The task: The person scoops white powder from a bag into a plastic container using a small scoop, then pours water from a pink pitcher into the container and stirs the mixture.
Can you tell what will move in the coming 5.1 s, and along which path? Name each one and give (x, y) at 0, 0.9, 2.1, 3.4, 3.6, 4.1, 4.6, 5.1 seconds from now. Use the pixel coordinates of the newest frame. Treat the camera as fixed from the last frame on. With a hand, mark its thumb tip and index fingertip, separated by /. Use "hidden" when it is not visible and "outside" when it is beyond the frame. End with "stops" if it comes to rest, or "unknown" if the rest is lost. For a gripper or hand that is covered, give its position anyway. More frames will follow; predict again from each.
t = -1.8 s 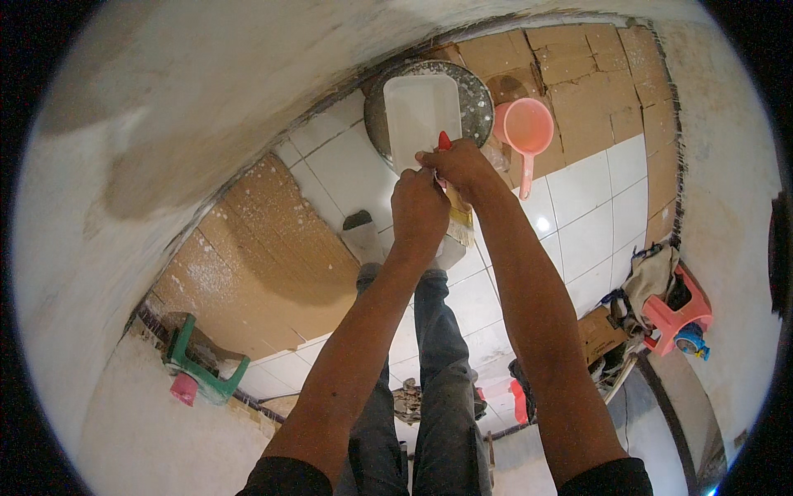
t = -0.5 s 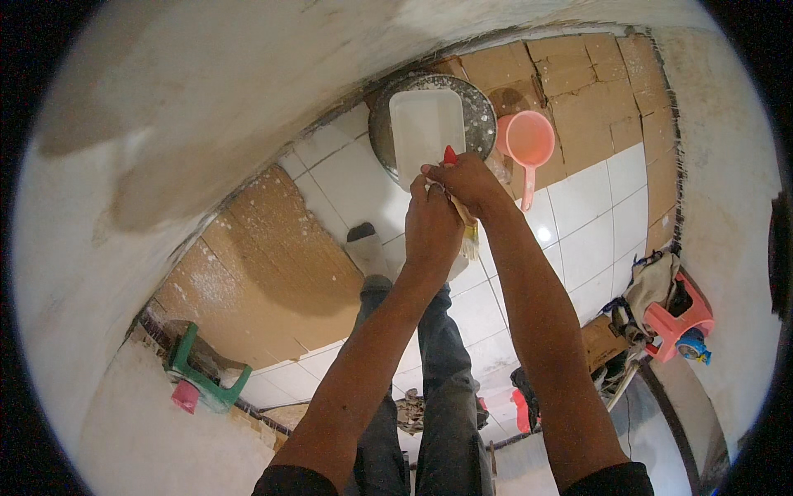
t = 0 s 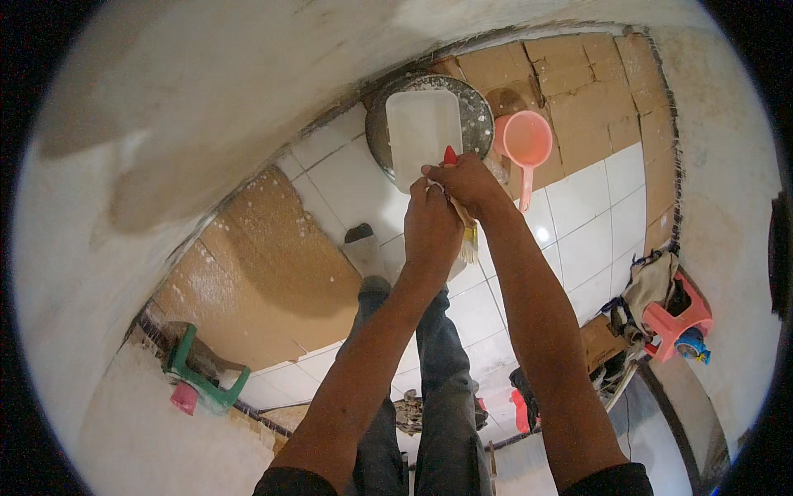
red-handled paintbrush: (463, 215) (457, 191) (451, 158) (446, 151) (452, 151) (452, 163) (458, 208) (455, 206)
small clear plastic packet: (430, 185) hidden (429, 175) (422, 167) (426, 167) (429, 187) (431, 192) (422, 174)
left hand: (457, 200)/(439, 187) (453, 196)/(447, 189) (455, 194)/(447, 191) (438, 194)/(437, 188) (444, 195)/(442, 190) (441, 198)/(428, 186) (436, 194)/(429, 178) (436, 184)/(436, 190)
right hand: (429, 173)/(448, 182) (428, 170)/(453, 175) (435, 164)/(451, 170) (438, 154)/(446, 164) (441, 153)/(450, 165) (435, 161)/(443, 170) (430, 172)/(435, 173) (426, 164)/(439, 174)

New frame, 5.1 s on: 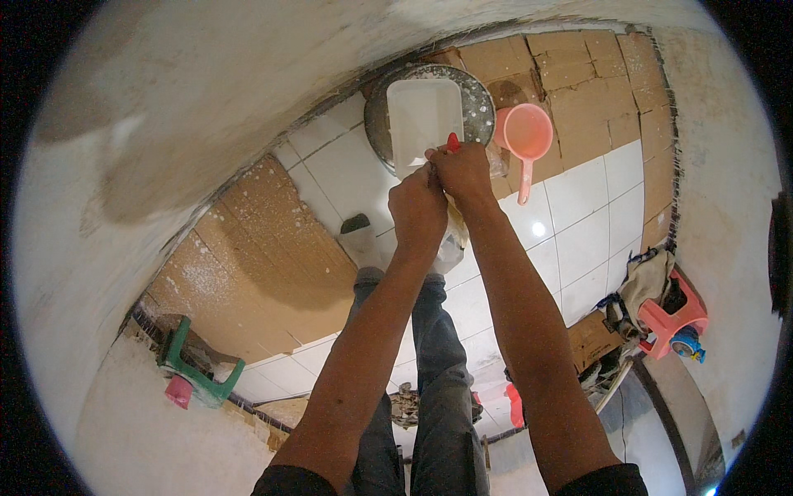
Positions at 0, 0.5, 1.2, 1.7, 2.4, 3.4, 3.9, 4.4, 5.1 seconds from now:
red-handled paintbrush: (455, 196) (455, 196) (450, 137) (484, 211) (492, 246) (488, 236) (483, 235) (496, 225) (528, 224)
small clear plastic packet: (421, 164) (422, 159) (420, 155) (417, 164) (377, 161) (324, 137) (364, 91) stops
left hand: (435, 173)/(435, 179) (438, 171)/(433, 176) (441, 174)/(437, 175) (414, 174)/(408, 166) (373, 171)/(367, 160) (325, 142)/(320, 138) (323, 139)/(318, 145) (348, 155)/(353, 153) (357, 129)/(367, 129)
right hand: (426, 153)/(438, 163) (434, 148)/(444, 159) (436, 144)/(449, 156) (466, 162)/(472, 174) (475, 209)/(474, 217) (468, 207)/(467, 210) (464, 209)/(462, 211) (482, 194)/(482, 194) (534, 185)/(522, 183)

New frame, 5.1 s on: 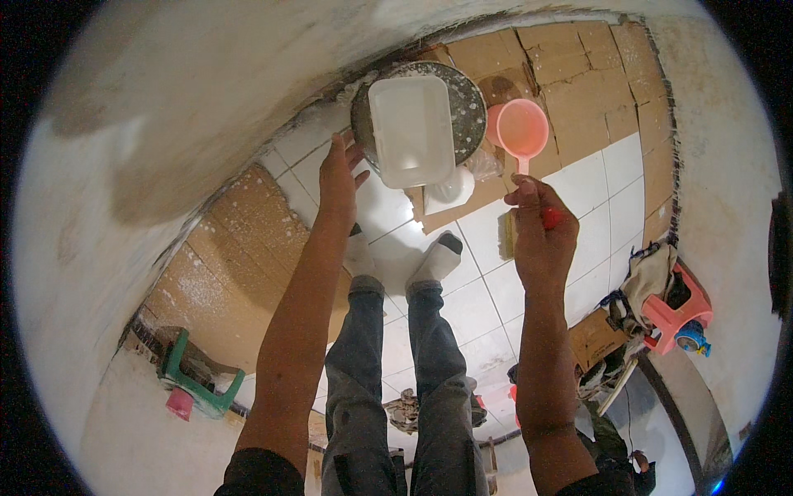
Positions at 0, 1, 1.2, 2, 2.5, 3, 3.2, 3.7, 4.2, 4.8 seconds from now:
red-handled paintbrush: (523, 228) (460, 164) (458, 165) (472, 166) (483, 169) (484, 176) (478, 175) (504, 215) (539, 197) (537, 198)
white rectangular plastic container: (411, 131) (411, 131) (412, 130) (420, 132) (430, 134) stops
left hand: (337, 134)/(350, 133) (322, 137)/(346, 125) (319, 143)/(348, 129) (312, 141)/(343, 124) (371, 138)/(339, 108) (364, 102)/(362, 99) (360, 101)/(356, 102) (371, 131)/(345, 123) (365, 195)/(360, 186) (365, 222)/(369, 213)
right hand: (527, 186)/(514, 184) (450, 163)/(452, 167) (451, 164)/(452, 169) (460, 161)/(463, 170) (468, 164)/(470, 171) (471, 171)/(472, 178) (470, 169)/(470, 176) (497, 171)/(499, 177) (505, 173)/(520, 173) (517, 176)/(525, 177)

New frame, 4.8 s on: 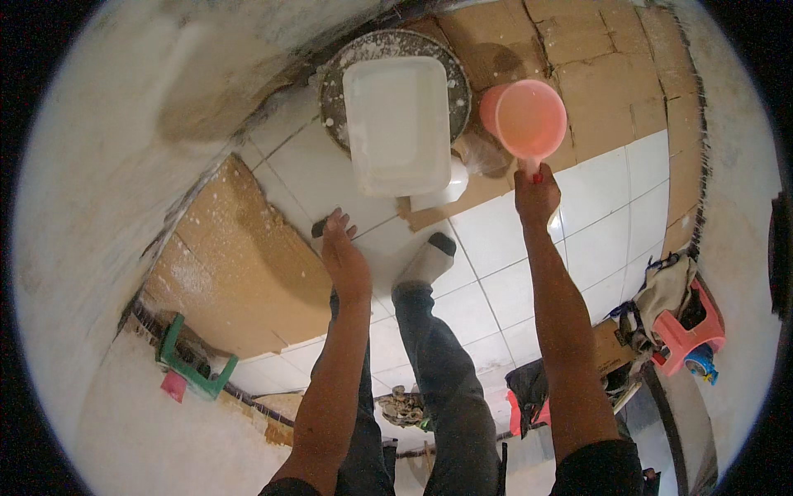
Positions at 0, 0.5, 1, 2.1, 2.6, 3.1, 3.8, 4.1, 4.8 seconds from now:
red-handled paintbrush: (544, 201) (550, 242) (536, 250) (562, 277) (563, 276) (564, 276) (563, 278) (563, 279) (539, 256)
pink water dipper: (529, 120) (532, 150) (517, 151) (500, 161) (501, 160) (502, 158) (498, 160) (500, 160) (524, 155)
left hand: (330, 225)/(341, 212) (360, 257)/(372, 244) (377, 291)/(386, 277) (374, 296)/(385, 283) (372, 294)/(382, 280) stops
right hand: (522, 173)/(531, 174) (521, 222)/(532, 224) (510, 229)/(524, 231) (505, 237)/(525, 235) (507, 235)/(527, 233) (506, 233)/(527, 234) (504, 238)/(526, 235) (504, 236)/(527, 234) (513, 226)/(528, 234)

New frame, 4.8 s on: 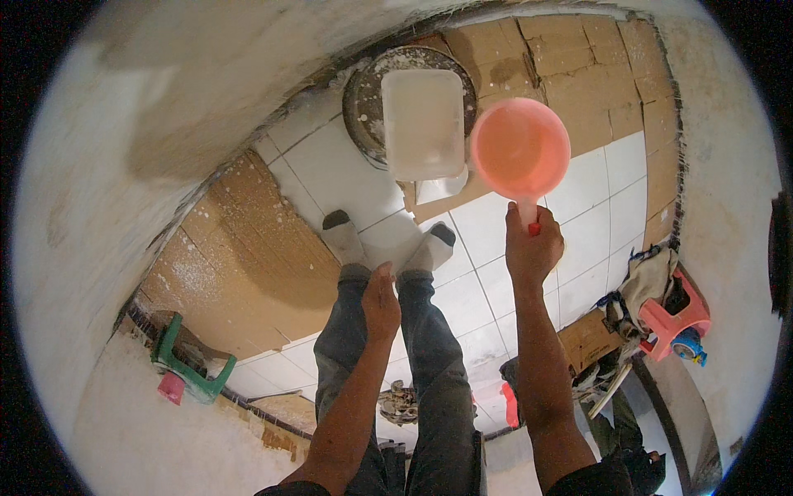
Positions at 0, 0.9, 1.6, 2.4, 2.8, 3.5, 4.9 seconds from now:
red-handled paintbrush: (535, 231) (542, 180) (533, 166) (552, 213) (543, 218) (555, 218) (531, 218)
pink water dipper: (520, 149) (524, 112) (526, 120) (545, 140) (533, 141) (539, 134) (510, 132)
left hand: (384, 275)/(390, 265) (420, 202)/(409, 195) (410, 161)/(395, 157) (434, 202)/(430, 199) (443, 195)/(438, 191) (445, 198)/(442, 197) (423, 196)/(415, 191)
right hand: (512, 206)/(525, 214) (519, 148)/(527, 155) (522, 162)/(527, 168) (531, 197)/(534, 200) (521, 202)/(529, 206) (530, 197)/(537, 198) (506, 199)/(518, 202)

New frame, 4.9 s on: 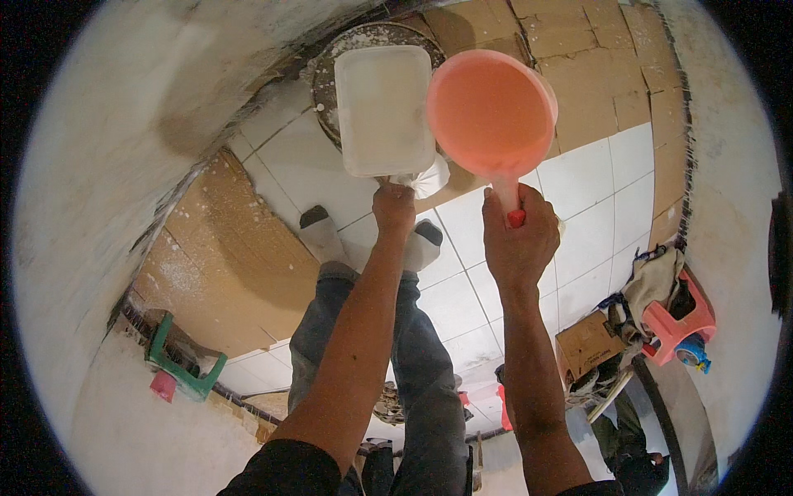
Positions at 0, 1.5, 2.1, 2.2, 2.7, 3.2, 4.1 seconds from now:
red-handled paintbrush: (520, 219) (533, 207) (526, 174) (528, 175) (478, 171) (452, 149) (478, 161)
white rectangular plastic container: (385, 110) (385, 110) (385, 110) (385, 110) (385, 110) (380, 109) (430, 94)
pink water dipper: (491, 114) (519, 117) (518, 117) (519, 116) (520, 112) (520, 112) hidden
plastic bag of white powder: (426, 177) (423, 186) (419, 194) (419, 195) (419, 192) (406, 194) (374, 227)
left hand: (408, 192)/(400, 186) (408, 206)/(402, 203) (409, 225)/(396, 227) (417, 222)/(401, 227) (422, 220)/(407, 222) (399, 220)/(390, 218) (371, 268)/(378, 277)
right hand: (490, 197)/(505, 200) (502, 185)/(514, 191) (508, 155)/(515, 164) (507, 158)/(515, 164) (452, 160)/(452, 152) (423, 151)/(429, 159) (468, 153)/(467, 148)

